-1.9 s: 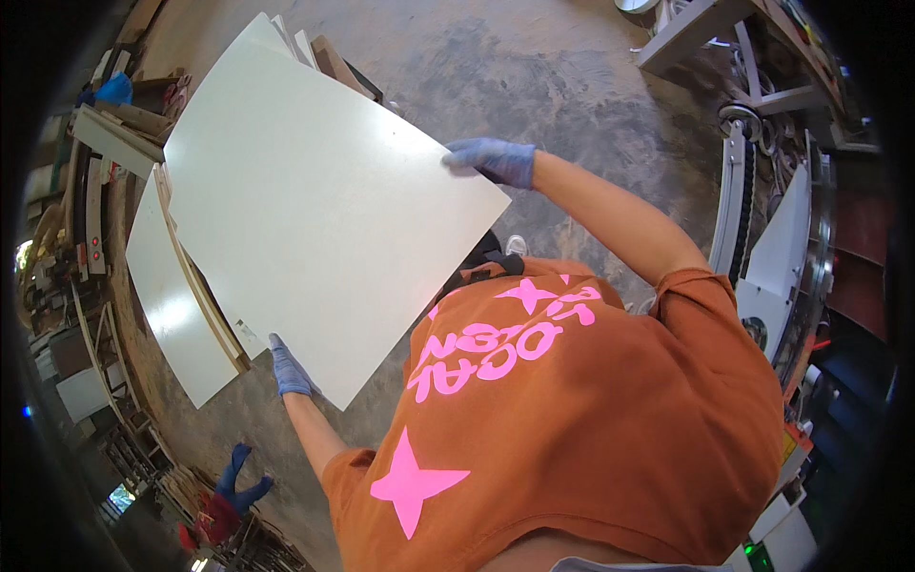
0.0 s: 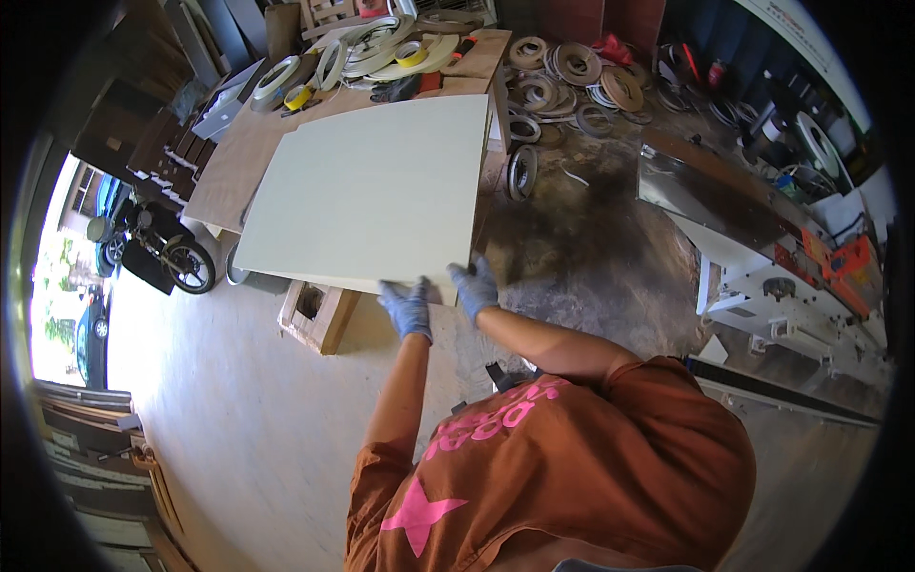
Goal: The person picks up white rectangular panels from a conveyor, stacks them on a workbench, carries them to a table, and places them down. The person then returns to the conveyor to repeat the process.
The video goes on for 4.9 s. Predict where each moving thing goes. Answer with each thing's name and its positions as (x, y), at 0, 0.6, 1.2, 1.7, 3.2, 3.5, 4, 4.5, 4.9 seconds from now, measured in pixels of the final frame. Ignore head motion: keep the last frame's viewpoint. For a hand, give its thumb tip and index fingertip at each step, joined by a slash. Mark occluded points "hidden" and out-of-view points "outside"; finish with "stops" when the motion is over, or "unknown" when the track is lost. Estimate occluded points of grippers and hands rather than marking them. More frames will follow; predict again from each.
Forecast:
white rectangular panel: (379, 193) (488, 286) (703, 326) (770, 323) (831, 326) (838, 338) (830, 347) (847, 378) (847, 378)
left hand: (424, 279)/(381, 277) (308, 333)/(325, 325) (520, 314)/(523, 314) (613, 303)/(608, 303) (690, 309)/(681, 317) (717, 318)/(713, 328) (743, 318)/(736, 319) (623, 363)/(615, 351) (462, 432)/(458, 421)
right hand: (451, 260)/(458, 257) (635, 351)/(631, 343) (742, 420)/(743, 410) (740, 390)/(754, 394) (800, 408)/(792, 396) (809, 409)/(802, 399) (817, 408)/(816, 398) (743, 389)/(747, 374) (595, 362)/(583, 351)

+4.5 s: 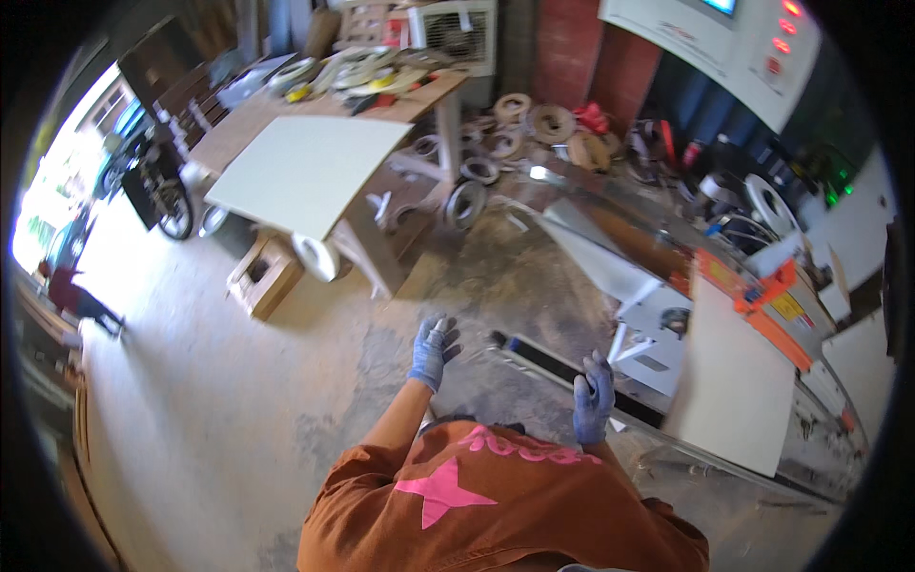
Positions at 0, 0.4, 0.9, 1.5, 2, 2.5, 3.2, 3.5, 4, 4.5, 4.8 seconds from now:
white rectangular panel: (307, 169) (307, 169) (302, 177) (323, 206) (372, 238) (442, 305) (523, 295) (522, 294) (551, 292) (570, 290) (572, 291)
left hand: (440, 322)/(442, 316) (301, 357)/(305, 354) (265, 347)/(269, 346) (229, 256)/(213, 253) (236, 229)/(251, 242) (295, 226)/(310, 232) (351, 242)/(362, 252) (375, 240)/(379, 245) (419, 246)/(422, 256) (437, 248)/(447, 260) (437, 250)/(443, 262)
right hand: (579, 379)/(585, 364) (405, 306)/(403, 300) (340, 227)/(346, 234) (402, 258)/(406, 255) (464, 319)/(463, 331) (496, 466)/(512, 456) (623, 429)/(618, 438) (635, 399)/(641, 409) (570, 402)/(583, 414) (576, 375)/(593, 381) (579, 383)/(597, 394)

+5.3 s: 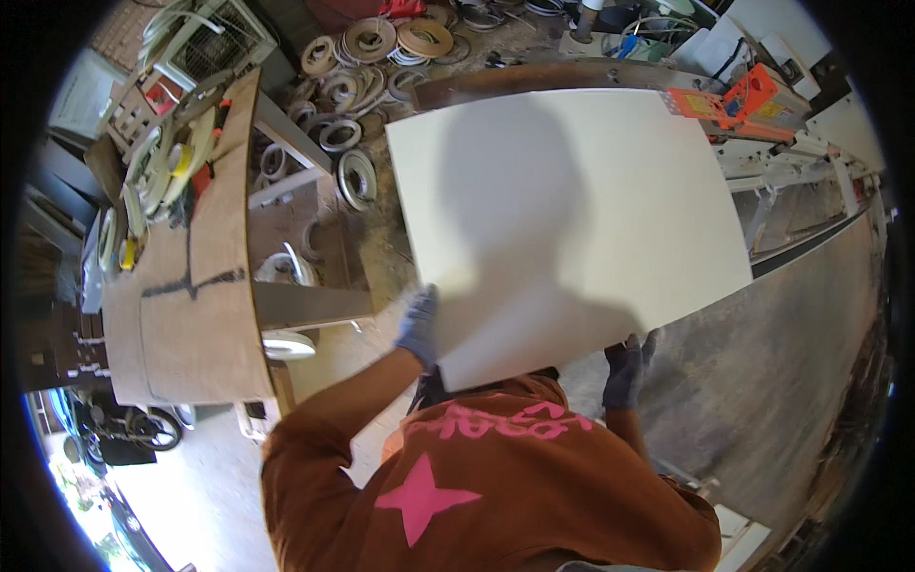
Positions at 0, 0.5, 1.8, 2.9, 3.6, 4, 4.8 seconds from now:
white rectangular panel: (565, 222) (557, 231) (581, 270) (567, 226) (593, 223) (617, 215) (675, 210)
left hand: (435, 287)/(459, 285) (379, 200)/(393, 199) (510, 77)/(513, 73) (435, 251)/(447, 244) (433, 240)/(453, 244) (443, 234)/(465, 244) (563, 201)/(574, 206)
right hand: (630, 337)/(651, 327) (575, 346)/(615, 349) (591, 378)/(615, 382) (577, 359)/(607, 337) (661, 300)/(681, 315) (663, 298)/(682, 308) (747, 277)/(741, 279)

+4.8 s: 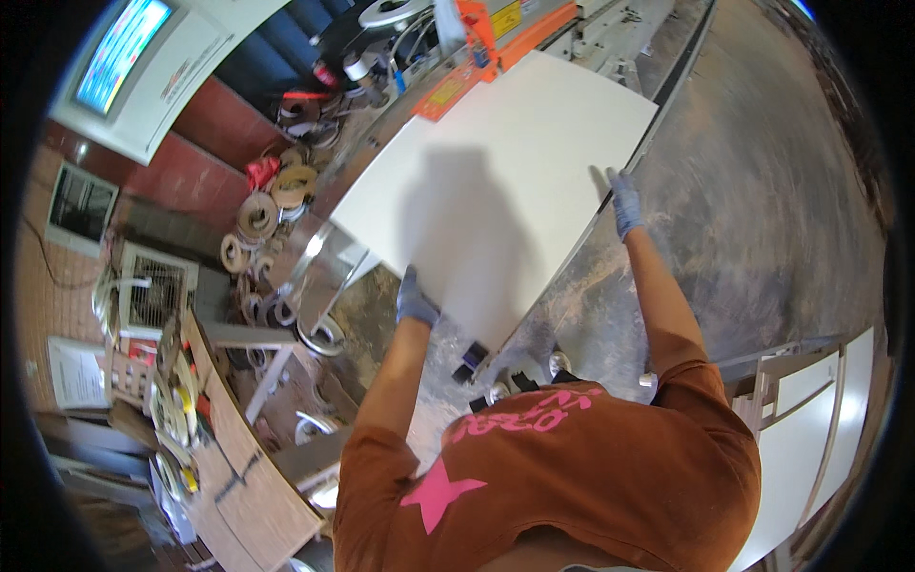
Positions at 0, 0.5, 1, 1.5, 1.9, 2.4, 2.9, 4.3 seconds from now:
white rectangular panel: (493, 193) (569, 79) stops
left hand: (408, 268)/(424, 261) (403, 362)/(402, 355) (449, 383)/(448, 379) (535, 354)/(529, 351) (602, 283)/(594, 283) (685, 175)/(678, 178) (711, 136)/(704, 138) (735, 77)/(730, 78)
right hand: (608, 177)/(619, 177) (595, 308)/(595, 307) (594, 367)/(594, 365) (674, 353)/(669, 354) (715, 287)/(705, 289) (749, 283)/(744, 288) (787, 213)/(784, 217) (784, 86)/(783, 89)

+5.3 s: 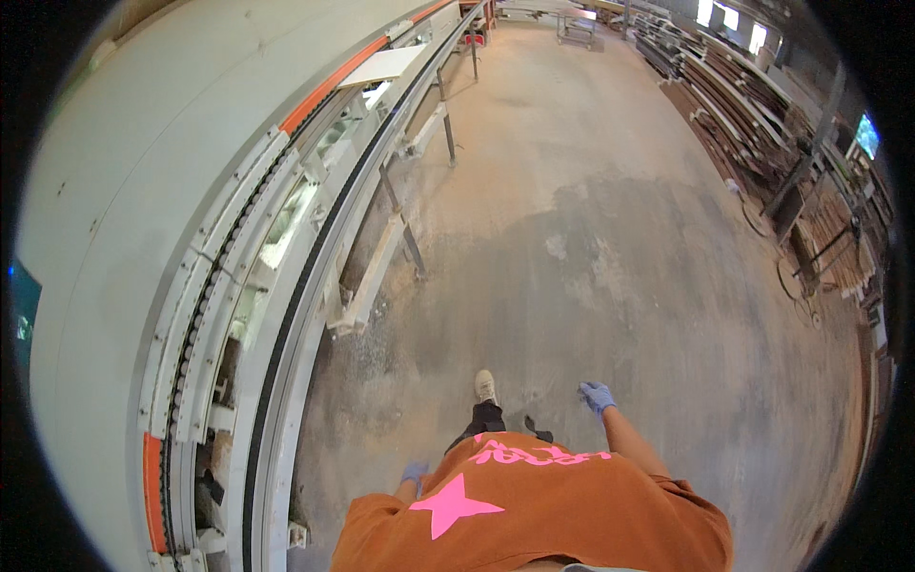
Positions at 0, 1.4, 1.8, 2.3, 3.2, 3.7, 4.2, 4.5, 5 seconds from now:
left hand: (431, 471)/(425, 465) (473, 172)/(471, 177) (480, 119)/(479, 123) (495, 99)/(494, 103) (502, 73)/(501, 78) (483, 58)/(482, 62) (456, 33)/(454, 35) (449, 28)/(447, 30) (438, 35)/(434, 36)
right hand: (578, 387)/(577, 388) (565, 146)/(567, 153) (592, 156)/(594, 164) (561, 95)/(563, 102) (570, 87)/(571, 91) (529, 58)/(529, 61) (527, 59)/(527, 61) (527, 58)/(528, 61) (512, 47)/(513, 50)

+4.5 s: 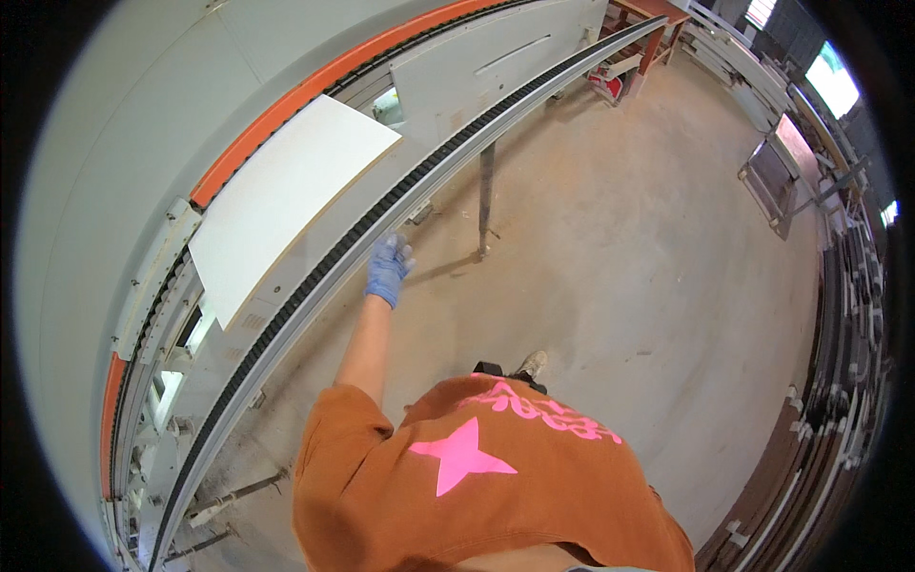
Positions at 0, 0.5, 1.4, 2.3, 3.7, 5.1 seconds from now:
white rectangular panel: (283, 200) (283, 200) (335, 150) (362, 119) (428, 75) (472, 67)
left hand: (391, 238)/(394, 235) (394, 204)/(400, 189) (435, 100)/(441, 114) (472, 73)/(478, 86) (544, 38)/(546, 49) (589, 25)/(587, 33)
right hand: (585, 423)/(584, 424) (619, 349)/(616, 352) (631, 283)/(629, 290) (672, 229)/(669, 236) (681, 170)/(680, 178) (689, 125)/(688, 128)

